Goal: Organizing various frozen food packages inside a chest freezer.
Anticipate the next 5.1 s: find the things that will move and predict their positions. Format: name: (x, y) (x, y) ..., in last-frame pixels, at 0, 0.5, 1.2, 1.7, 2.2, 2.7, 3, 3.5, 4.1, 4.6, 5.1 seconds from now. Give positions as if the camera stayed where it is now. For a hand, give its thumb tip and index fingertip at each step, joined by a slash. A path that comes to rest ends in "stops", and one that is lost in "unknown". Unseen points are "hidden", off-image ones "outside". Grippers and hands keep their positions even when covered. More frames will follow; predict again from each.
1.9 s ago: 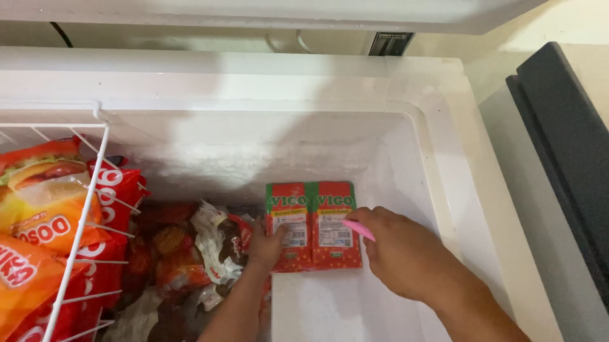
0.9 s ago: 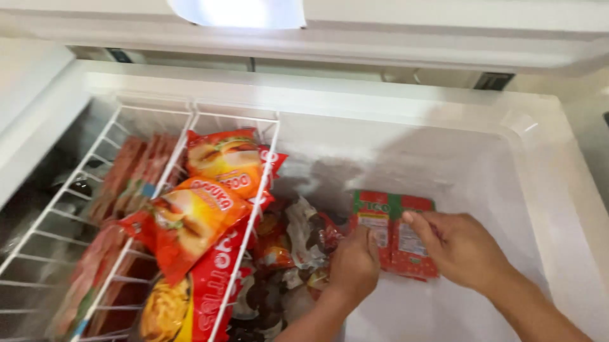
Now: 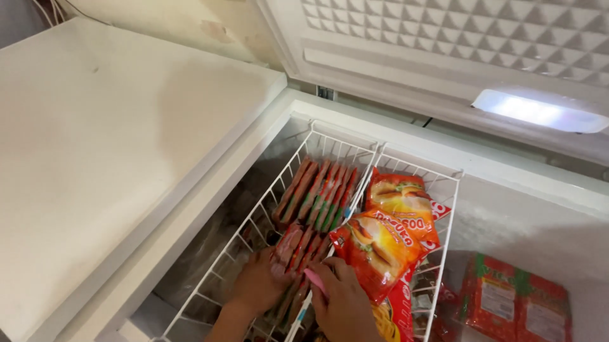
small pink cutter: (313, 278) (316, 281) (318, 283) (319, 285) (280, 276) (240, 219) (178, 208) (219, 200) (304, 251) (297, 256) (259, 202)
red and green VIGO packet: (285, 252) (285, 251) (282, 251) (284, 246) (284, 242) (223, 171) (110, 183) (86, 171) stops
red and green VIGO packet: (292, 255) (292, 254) (290, 254) (292, 249) (291, 244) (236, 182) (141, 175) (102, 188) stops
red and green VIGO packet: (315, 258) (315, 258) (315, 258) (315, 258) (315, 258) hidden hidden hidden hidden (303, 238) (227, 220)
bunch of red and green VIGO packets: (304, 255) (304, 255) (304, 255) (304, 255) (304, 255) hidden hidden hidden (305, 241) (294, 239) (230, 196)
left hand: (292, 274)/(273, 249) (282, 263)/(281, 237) (275, 261)/(276, 234) (286, 258)/(279, 250) (281, 271)/(264, 246) (211, 217)/(195, 180) (124, 193)/(114, 166) (165, 190)/(148, 173) (312, 285)/(299, 268) (299, 275)/(277, 262) unknown
right hand: (312, 285)/(311, 267) (317, 288)/(314, 275) (317, 288)/(315, 276) (317, 288)/(314, 275) (288, 287)/(283, 268) (236, 225)/(233, 202) (192, 219)/(168, 183) (228, 208)/(217, 196) (308, 255)/(304, 247) (303, 261)/(296, 249) (247, 198)/(250, 182)

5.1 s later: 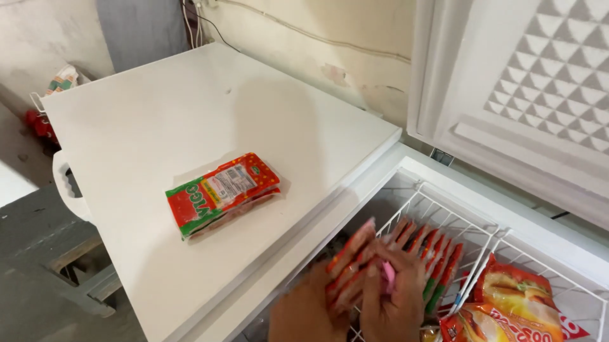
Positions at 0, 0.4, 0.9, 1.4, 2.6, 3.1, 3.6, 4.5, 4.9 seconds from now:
small pink cutter: (387, 276) (303, 221) (321, 296) hidden hidden outside outside outside outside
red and green VIGO packet: (224, 192) (224, 192) (224, 192) (251, 197) outside outside outside outside outside
red and green VIGO packet: (236, 212) (236, 212) (236, 212) (272, 209) outside outside outside outside outside
red and green VIGO packet: (354, 287) (264, 191) (316, 267) (387, 338) (392, 307) stops
bunch of red and green VIGO packets: (350, 256) (245, 171) (305, 230) (349, 323) stops
right hand: (374, 267)/(381, 251) (298, 222)/(300, 201) (324, 230)/(311, 233) (392, 323)/(401, 326) outside outside outside outside outside

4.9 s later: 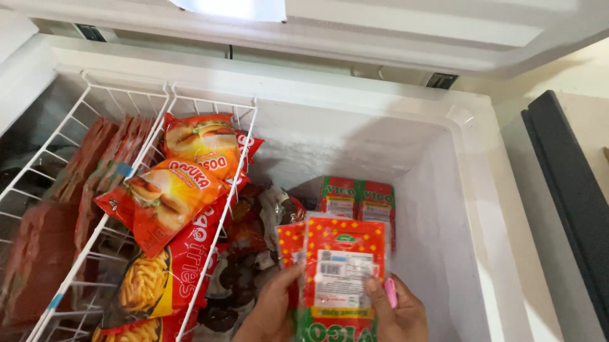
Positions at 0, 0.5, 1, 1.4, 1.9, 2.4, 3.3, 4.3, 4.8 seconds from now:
small pink cutter: (390, 292) (364, 302) (361, 268) (354, 281) (344, 298) hidden hidden hidden (364, 278)
red and green VIGO packet: (343, 280) (337, 287) (335, 279) (351, 293) (371, 280) (348, 285) (342, 270) (331, 306) (371, 228)
red and green VIGO packet: (290, 252) (317, 287) (311, 269) (319, 275) (331, 290) (319, 277) (284, 267) (280, 277) (279, 282)
left hand: (297, 257)/(315, 253) (304, 273)/(334, 277) (314, 285)/(344, 278) (326, 297)/(359, 283) (336, 319)/(358, 321) (312, 294)/(328, 298) (287, 274)/(305, 275) unknown
right hand: (373, 278)/(368, 272) (353, 290)/(365, 270) (344, 291)/(351, 254) (361, 276)/(371, 243) (357, 286)/(355, 250) (357, 285)/(357, 258) (361, 276)/(349, 270) (342, 297)/(341, 312) (386, 251)/(371, 257)

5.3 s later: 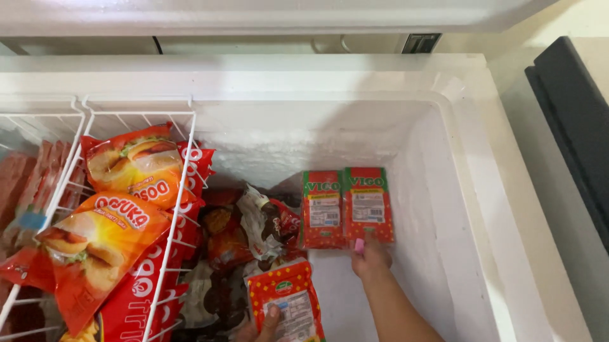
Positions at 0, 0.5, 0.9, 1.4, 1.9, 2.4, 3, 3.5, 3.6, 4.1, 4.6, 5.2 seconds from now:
small pink cutter: (359, 246) (351, 250) (342, 254) (322, 264) (363, 329) hidden hidden (375, 306) (380, 296) (399, 250) (401, 212) (402, 196)
red and green VIGO packet: (287, 306) (299, 308) (307, 303) (297, 324) (311, 309) (324, 302) (345, 330) (291, 321) (314, 284) (310, 244) (319, 210) (326, 204)
left hand: (274, 302)/(280, 295) (277, 296)/(287, 301) (301, 310)/(311, 297) (275, 296)/(326, 301) (247, 274)/(283, 279) (286, 302)/(331, 293) (322, 321)/(346, 322) (253, 290)/(291, 306) (239, 283)/(294, 293) (303, 263)/(293, 247) (311, 214)/(303, 198) (325, 201)/(316, 203)
right hand: (369, 229)/(368, 228) (342, 251)/(322, 266) (308, 323)/(313, 312) (319, 276)/(333, 238) (329, 338)/(325, 302) (299, 330)/(316, 280) (333, 341)/(351, 297) (354, 297)/(335, 295) (376, 281)/(348, 279) (395, 254)/(389, 225) (403, 212)/(383, 177) (400, 202)/(387, 171)

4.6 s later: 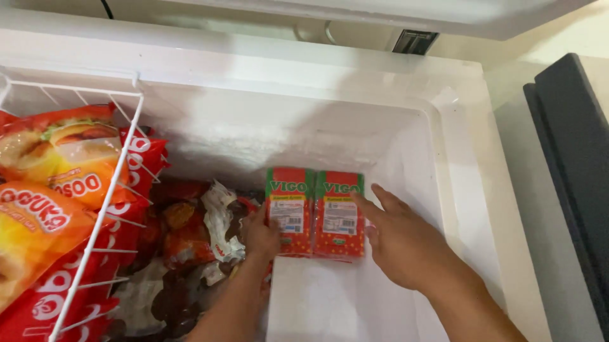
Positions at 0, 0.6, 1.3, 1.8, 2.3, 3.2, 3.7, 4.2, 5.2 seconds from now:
small pink cutter: (369, 231) (372, 212) (373, 222) (373, 215) (379, 206) (164, 310) (17, 294) outside (360, 308)
left hand: (278, 216)/(271, 197) (294, 204)/(286, 204) (300, 204)/(295, 206) (293, 202)/(277, 196) (291, 203)/(261, 197) (21, 292)/(38, 283) outside outside outside
right hand: (371, 230)/(354, 188) (368, 220)/(359, 182) (374, 231)/(361, 190) (371, 225)/(361, 182) (368, 211)/(365, 169) (136, 317)/(151, 295) outside outside (349, 317)/(347, 288)

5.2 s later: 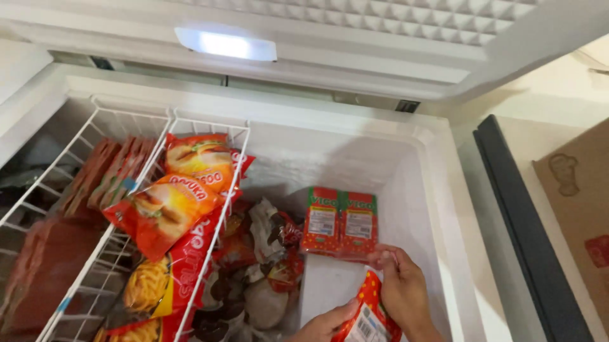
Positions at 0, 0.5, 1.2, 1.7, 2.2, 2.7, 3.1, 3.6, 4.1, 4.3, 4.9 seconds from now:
small pink cutter: (385, 256) (433, 305) (326, 291) (357, 305) (391, 216) (387, 210) (387, 203) (391, 203) (364, 227) (266, 278) (69, 274)
red and green VIGO packet: (366, 318) (354, 300) (311, 298) (339, 316) (347, 271) (360, 232) (360, 226) (362, 228) stops
bunch of red and green VIGO packets: (48, 271) (48, 271) (48, 271) (48, 271) (48, 271) (48, 271) (48, 271) (48, 271) (48, 271) (48, 271) (67, 269)
left hand: (346, 297)/(368, 298) (280, 268)/(321, 271) (305, 277)/(330, 272) (328, 292)/(325, 294) (339, 267)/(334, 260) (354, 234)/(347, 224) (358, 235)/(346, 217) (361, 239)/(348, 219) (280, 221)/(275, 234) (148, 228)/(146, 239) (104, 285)/(95, 282)
right hand: (380, 257)/(376, 249) (388, 300)/(384, 294) (337, 262)/(337, 243) (348, 265)/(347, 252) (382, 224)/(380, 209) (386, 213)/(375, 188) (382, 205)/(379, 182) (385, 205)/(381, 182) (353, 214)/(360, 225) (258, 259)/(265, 268) (48, 255)/(81, 258)

